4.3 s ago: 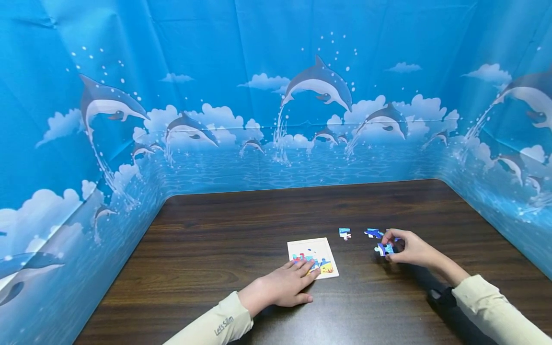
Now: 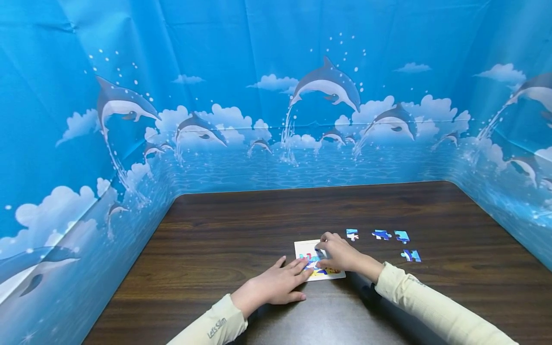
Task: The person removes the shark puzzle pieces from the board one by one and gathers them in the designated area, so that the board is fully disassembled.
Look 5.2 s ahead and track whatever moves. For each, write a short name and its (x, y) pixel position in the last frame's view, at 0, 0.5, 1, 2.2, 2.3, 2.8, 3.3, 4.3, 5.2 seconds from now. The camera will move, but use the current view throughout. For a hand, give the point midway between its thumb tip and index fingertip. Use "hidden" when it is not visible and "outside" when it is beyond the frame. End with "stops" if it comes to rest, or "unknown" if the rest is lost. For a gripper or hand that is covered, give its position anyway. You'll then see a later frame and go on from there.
white and light blue puzzle piece: (318, 258) (318, 258) (318, 257) (323, 253) (324, 253) (341, 252) (368, 253) (388, 251) (388, 253)
right hand: (310, 258) (309, 259) (308, 260) (311, 253) (313, 253) (331, 254) (358, 255) (377, 253) (376, 255)

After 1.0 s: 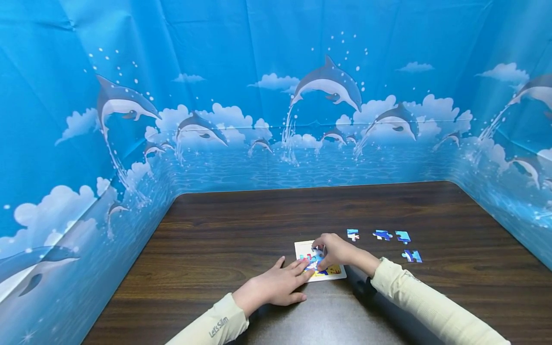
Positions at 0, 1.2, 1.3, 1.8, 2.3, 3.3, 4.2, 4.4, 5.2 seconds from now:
white and light blue puzzle piece: (318, 257) (323, 254) (325, 253) (342, 253) (369, 253) (389, 252) stops
right hand: (309, 260) (311, 254) (314, 254) (332, 254) (359, 255) (378, 254) stops

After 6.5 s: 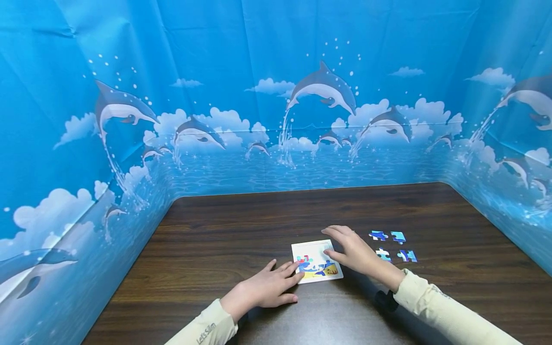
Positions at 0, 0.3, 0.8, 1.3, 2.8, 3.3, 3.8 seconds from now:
right hand: (317, 242) (306, 244) (296, 249) (298, 263) (295, 261) (297, 261) (292, 252)

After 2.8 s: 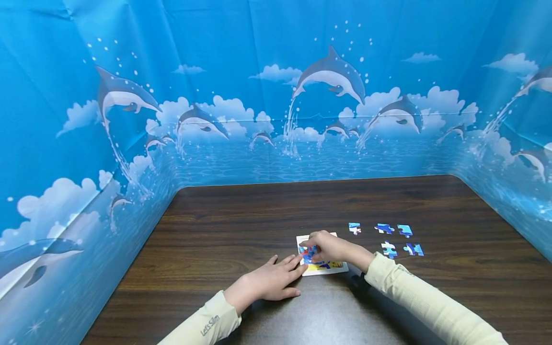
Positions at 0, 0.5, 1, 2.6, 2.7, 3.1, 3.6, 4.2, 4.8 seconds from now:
red and blue puzzle piece: (309, 253) (311, 250) (310, 243) (356, 241) (358, 241) (362, 247) (362, 250) stops
right hand: (299, 254) (301, 254) (296, 245) (347, 245) (348, 245) (353, 249) (350, 251) (350, 253) (346, 241)

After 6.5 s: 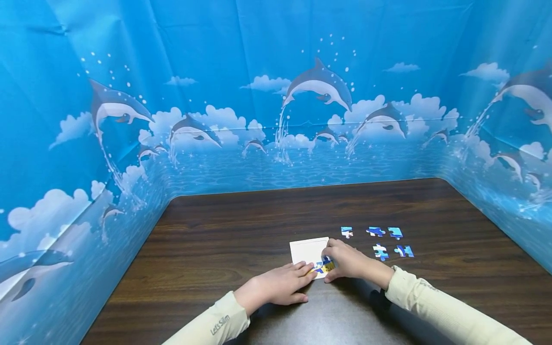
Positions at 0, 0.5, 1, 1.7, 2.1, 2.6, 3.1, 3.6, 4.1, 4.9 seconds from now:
yellow and blue corner puzzle piece: (329, 265) (328, 264) (328, 264) (328, 261) (329, 258) (326, 261) (348, 269) (376, 276) (408, 274) (418, 273)
right hand: (317, 271) (317, 270) (317, 269) (319, 269) (319, 261) (313, 264) (335, 271) (365, 280) (396, 281) (407, 278)

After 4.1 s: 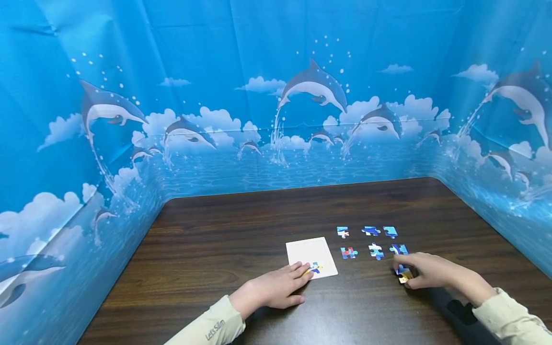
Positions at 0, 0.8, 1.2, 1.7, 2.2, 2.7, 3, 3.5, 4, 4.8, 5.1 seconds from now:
blue, white and yellow edge puzzle piece: (315, 267) (315, 267) (315, 267) (315, 267) (315, 267) (313, 271) (312, 271) (308, 270) (309, 271) (308, 276) (310, 279)
right hand: (392, 280) (403, 277) (397, 270) (361, 263) (324, 245) (307, 275) (307, 276) (305, 275) (304, 277) (302, 276) (302, 280)

